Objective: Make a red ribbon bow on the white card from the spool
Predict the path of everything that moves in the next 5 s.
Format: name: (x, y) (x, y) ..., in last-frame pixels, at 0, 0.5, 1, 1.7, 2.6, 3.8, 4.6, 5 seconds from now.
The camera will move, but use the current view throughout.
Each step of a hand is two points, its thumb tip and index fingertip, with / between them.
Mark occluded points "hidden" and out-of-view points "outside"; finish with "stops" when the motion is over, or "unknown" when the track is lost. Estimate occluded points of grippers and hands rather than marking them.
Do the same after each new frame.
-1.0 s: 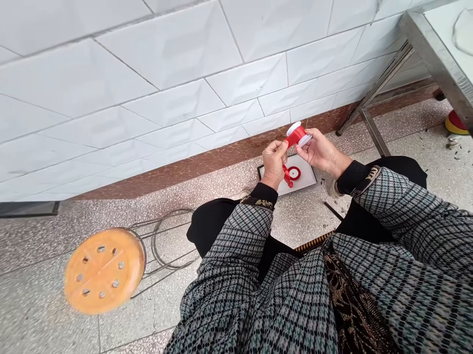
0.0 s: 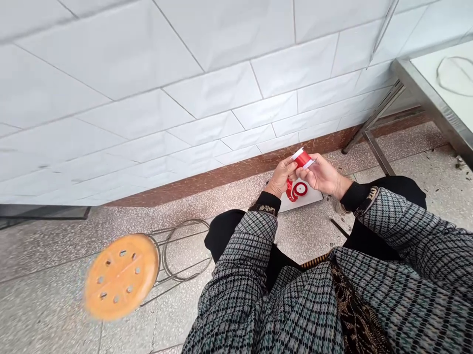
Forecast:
white spool of red ribbon: (303, 159) (296, 146) (300, 137) (300, 145) (299, 149) (300, 144) (300, 146) (301, 151)
left hand: (299, 163)/(297, 166) (297, 146)/(293, 152) (299, 139)/(294, 148) (300, 143)/(295, 154) (296, 146)/(295, 154) (300, 150)/(296, 155) (300, 151)/(292, 159) (299, 155)/(299, 153)
right hand: (303, 157)/(296, 162) (295, 144)/(299, 147) (298, 136)/(304, 138) (302, 141)/(301, 144) (302, 144)/(293, 153) (304, 140)/(302, 144) (304, 142)/(304, 144) (302, 147)/(295, 152)

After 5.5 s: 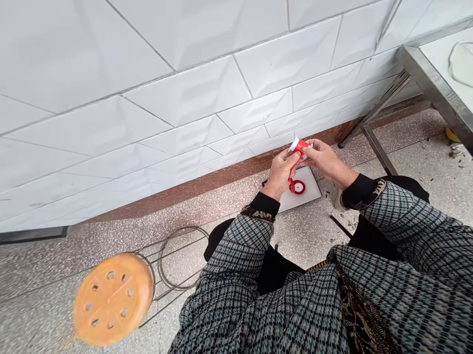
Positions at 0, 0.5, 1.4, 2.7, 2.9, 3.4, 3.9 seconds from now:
left hand: (302, 150)/(299, 154) (301, 151)/(294, 163) (298, 149)/(294, 154) (300, 151)/(297, 162) (301, 153)/(297, 163) (298, 157)/(297, 158) (304, 151)/(300, 153)
right hand: (296, 146)/(303, 147) (304, 143)/(302, 146) (296, 150)/(302, 149) (305, 144)/(302, 146) (304, 145)/(301, 147) (299, 147)/(294, 155) (298, 148)/(303, 148)

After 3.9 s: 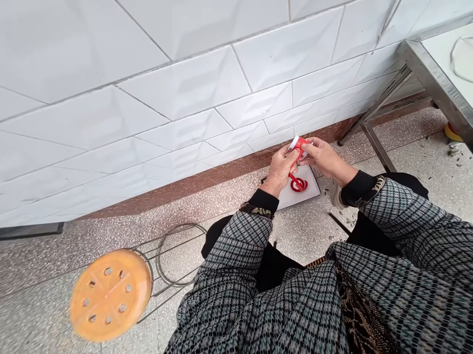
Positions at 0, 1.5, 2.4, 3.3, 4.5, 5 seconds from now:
left hand: (303, 147)/(299, 149) (300, 148)/(295, 150) (301, 149)/(292, 160) (302, 149)/(297, 149) (299, 151)/(298, 156) (300, 144)/(296, 152)
right hand: (297, 144)/(303, 145) (294, 144)/(302, 144) (302, 141)/(299, 143) (293, 145)/(299, 150) (298, 141)/(293, 154) (295, 145)/(302, 146)

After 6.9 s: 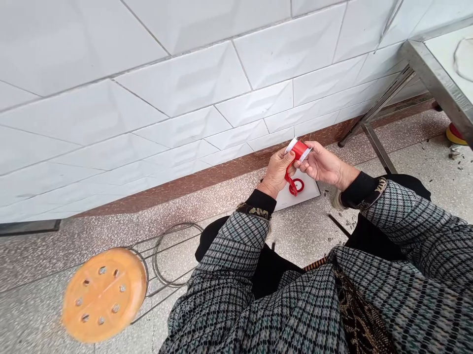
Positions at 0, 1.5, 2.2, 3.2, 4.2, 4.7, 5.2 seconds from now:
right hand: (298, 140)/(294, 154) (299, 141)/(294, 151) (307, 139)/(303, 142) (299, 142)/(293, 152) (303, 141)/(300, 143) (299, 139)/(295, 149) (298, 141)/(303, 145)

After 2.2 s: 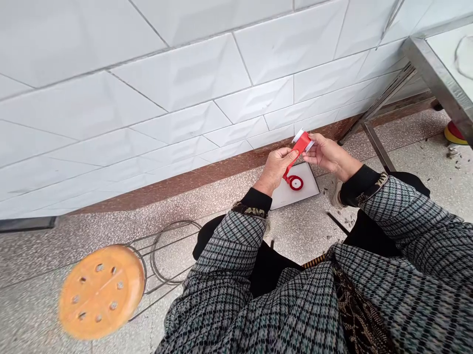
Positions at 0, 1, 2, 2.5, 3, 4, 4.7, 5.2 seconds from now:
right hand: (306, 137)/(303, 139) (299, 140)/(292, 150) (302, 138)/(300, 140) (299, 136)/(294, 146) (298, 138)/(303, 143) (302, 143)/(299, 144) (303, 142)/(300, 142) (304, 139)/(302, 140)

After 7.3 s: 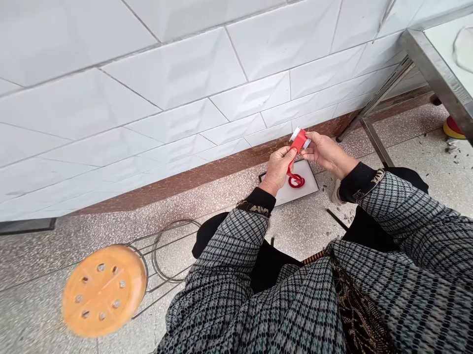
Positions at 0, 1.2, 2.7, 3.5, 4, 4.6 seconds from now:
white spool of red ribbon: (300, 139) (298, 142) (298, 146) (297, 149) (296, 144) (299, 141)
left hand: (299, 145)/(295, 156) (300, 146)/(296, 148) (295, 151)/(298, 139) (295, 152)/(297, 148) (297, 146)/(297, 144) (297, 148)/(292, 157)
right hand: (302, 134)/(300, 135) (295, 138)/(302, 139) (297, 141)/(293, 148) (297, 141)/(293, 150) (296, 139)/(298, 141) (302, 136)/(298, 139)

